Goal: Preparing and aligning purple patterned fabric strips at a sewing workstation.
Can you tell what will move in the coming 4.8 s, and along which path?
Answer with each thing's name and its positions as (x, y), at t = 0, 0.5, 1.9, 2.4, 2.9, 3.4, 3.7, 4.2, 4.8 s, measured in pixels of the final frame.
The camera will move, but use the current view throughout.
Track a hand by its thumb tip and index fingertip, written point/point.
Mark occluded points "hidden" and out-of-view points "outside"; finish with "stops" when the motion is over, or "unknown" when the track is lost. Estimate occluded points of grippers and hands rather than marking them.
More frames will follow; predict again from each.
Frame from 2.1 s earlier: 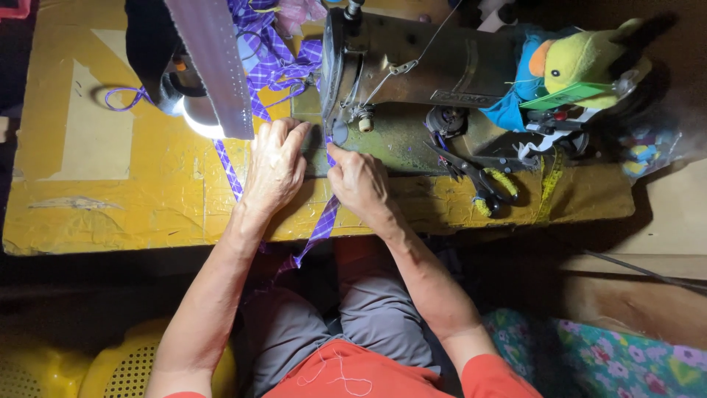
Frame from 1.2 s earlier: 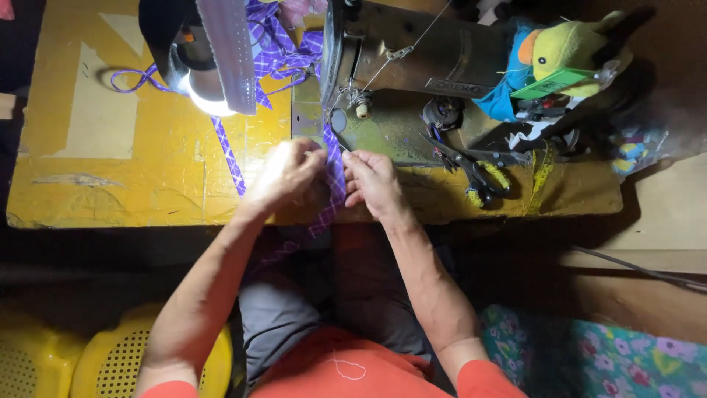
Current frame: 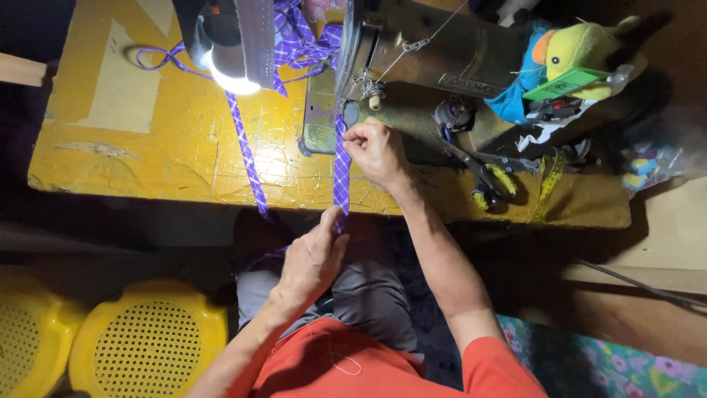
left hand: (342, 236)/(341, 210) (330, 150)/(336, 149) (329, 162)/(339, 145) (328, 162)/(339, 143) (330, 146)/(331, 144) (336, 135)/(326, 131) (332, 130)/(329, 128) (337, 140)/(329, 129) (330, 141)/(333, 143)
right hand: (346, 145)/(344, 140) (350, 140)/(345, 135) (349, 138)/(347, 134) (352, 139)/(339, 137) (358, 145)/(341, 141) stops

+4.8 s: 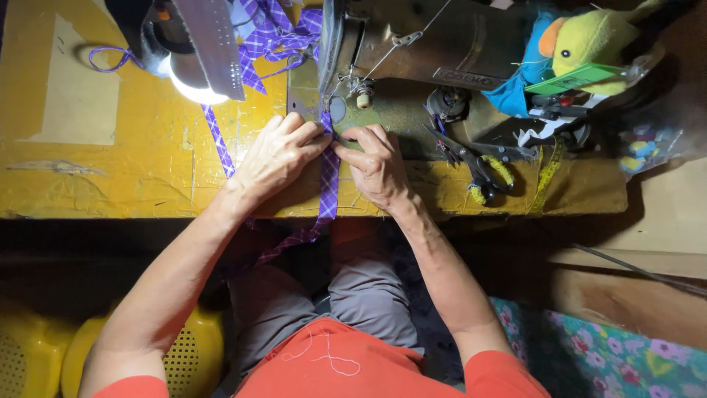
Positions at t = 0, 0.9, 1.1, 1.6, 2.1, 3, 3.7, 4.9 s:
purple plaid fabric strip: (329, 177) (329, 158) (331, 161) (327, 161) (328, 158) (327, 125) (319, 196) (333, 161)
left hand: (318, 145)/(322, 147) (313, 148)/(321, 148) (311, 147)/(321, 148) (309, 144)/(316, 145) (305, 149)/(316, 143) (304, 151)/(324, 132) (289, 137)/(303, 105) (306, 151)/(323, 143)
right hand: (352, 150)/(333, 149) (328, 167)/(337, 155) (330, 173)/(339, 155) (332, 176)/(329, 147) (334, 174)/(327, 145) (333, 165)/(328, 139) (331, 143)/(326, 120) (342, 186)/(338, 159)

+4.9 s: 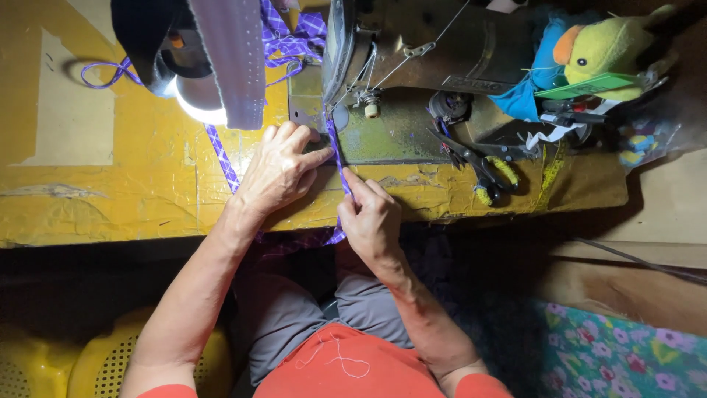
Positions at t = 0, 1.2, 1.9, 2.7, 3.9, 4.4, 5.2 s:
purple plaid fabric strip: (340, 171) (336, 157) (332, 143) (334, 180) (383, 252) (356, 193) (347, 168)
left hand: (313, 163)/(330, 154) (314, 154)/(329, 132) (311, 154)/(325, 133) (298, 139)/(306, 113) (447, 371)/(470, 372) (336, 225)/(333, 225) (328, 187)/(334, 179)
right hand: (351, 197)/(346, 170) (348, 191)/(339, 163) (342, 175)/(334, 150) (338, 154)/(334, 134) (361, 210)/(357, 204) (371, 208)/(362, 184) (369, 205)/(352, 179)

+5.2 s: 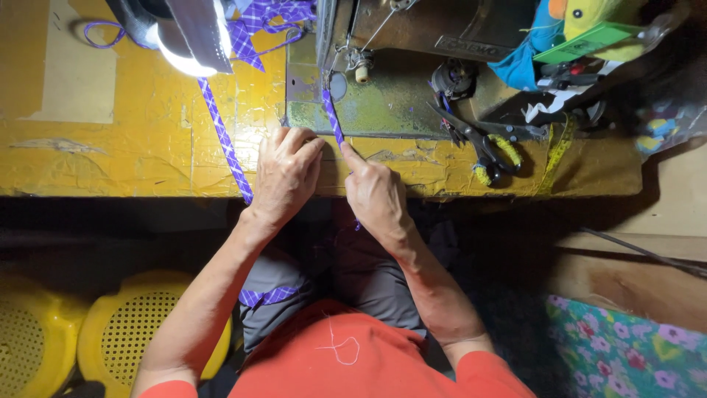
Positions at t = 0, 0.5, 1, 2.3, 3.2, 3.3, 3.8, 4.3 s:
purple plaid fabric strip: (337, 133) (337, 134) (332, 124) (339, 184) (338, 156) (339, 156) (332, 129) (330, 122)
left hand: (318, 152)/(324, 145) (313, 135)/(331, 110) (308, 125)/(329, 101) (295, 113)/(310, 91) (309, 130)/(330, 118) (309, 131)/(330, 117) (308, 131)/(325, 113) (303, 126)/(322, 115)
right hand: (358, 172)/(343, 145) (353, 169)/(341, 142) (345, 162)/(336, 132) (333, 125)/(328, 99) (341, 136)/(336, 120) stops

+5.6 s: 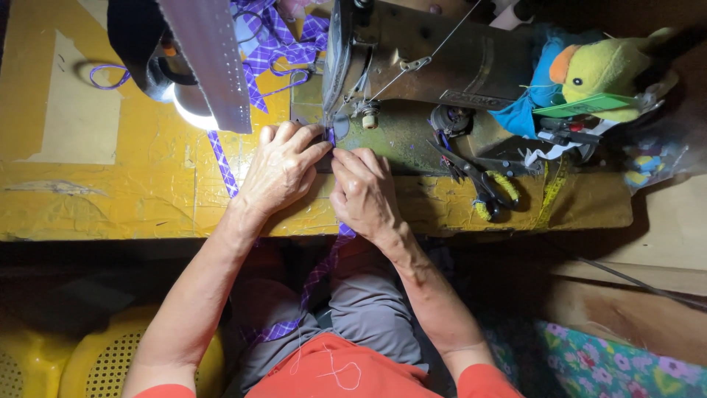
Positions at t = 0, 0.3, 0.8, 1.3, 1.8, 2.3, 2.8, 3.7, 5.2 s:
purple plaid fabric strip: (333, 144) (330, 138) (335, 167) (337, 178) (335, 180) (333, 167) (335, 162) (330, 149) (339, 183)
left hand: (308, 162)/(325, 149) (306, 158)/(324, 143) (300, 155)/(312, 149) (307, 164)/(323, 156) (310, 165)/(325, 156) (310, 161)/(325, 145) (313, 163)/(332, 140) (307, 156)/(321, 137) (310, 169)/(320, 167)
right hand: (343, 182)/(331, 163) (338, 175)/(330, 156) (337, 170)/(329, 150) (337, 189)/(343, 167) (343, 195)/(339, 174) (343, 195)/(336, 170) (343, 198)/(337, 169) (338, 179)/(332, 155) (341, 194)/(347, 194)

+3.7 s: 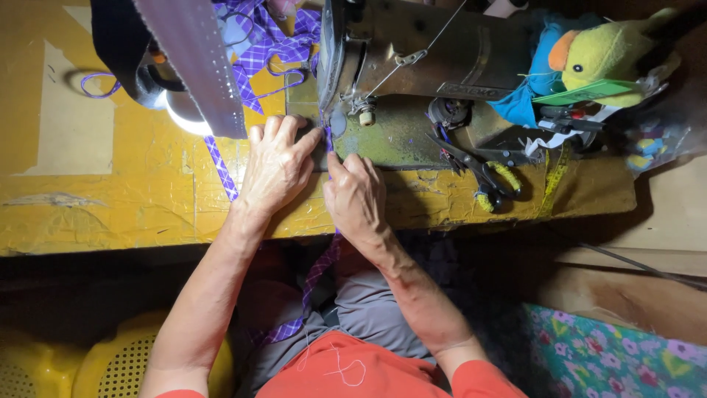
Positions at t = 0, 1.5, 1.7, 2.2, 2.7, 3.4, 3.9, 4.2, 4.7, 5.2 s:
purple plaid fabric strip: (329, 146) (339, 180) (343, 181) (338, 179) (333, 162) (330, 152) (338, 222) (338, 208) (339, 191) (340, 186)
left hand: (306, 154)/(319, 134) (310, 167)/(320, 165) (310, 168)/(322, 165) (312, 169)/(325, 165) (310, 162)/(327, 138) (308, 158)/(323, 139) (301, 155)/(316, 134) (293, 148)/(306, 125) (306, 161)/(327, 150) (303, 147)/(316, 136)
right hand: (339, 177)/(331, 153) (342, 191)/(348, 191) (347, 194)/(350, 175) (348, 197)/(338, 163) (347, 192)/(337, 160) (343, 187)/(333, 157) (339, 170)/(329, 143) (336, 169)/(327, 144) (338, 173)/(342, 155) (343, 164)/(344, 159)

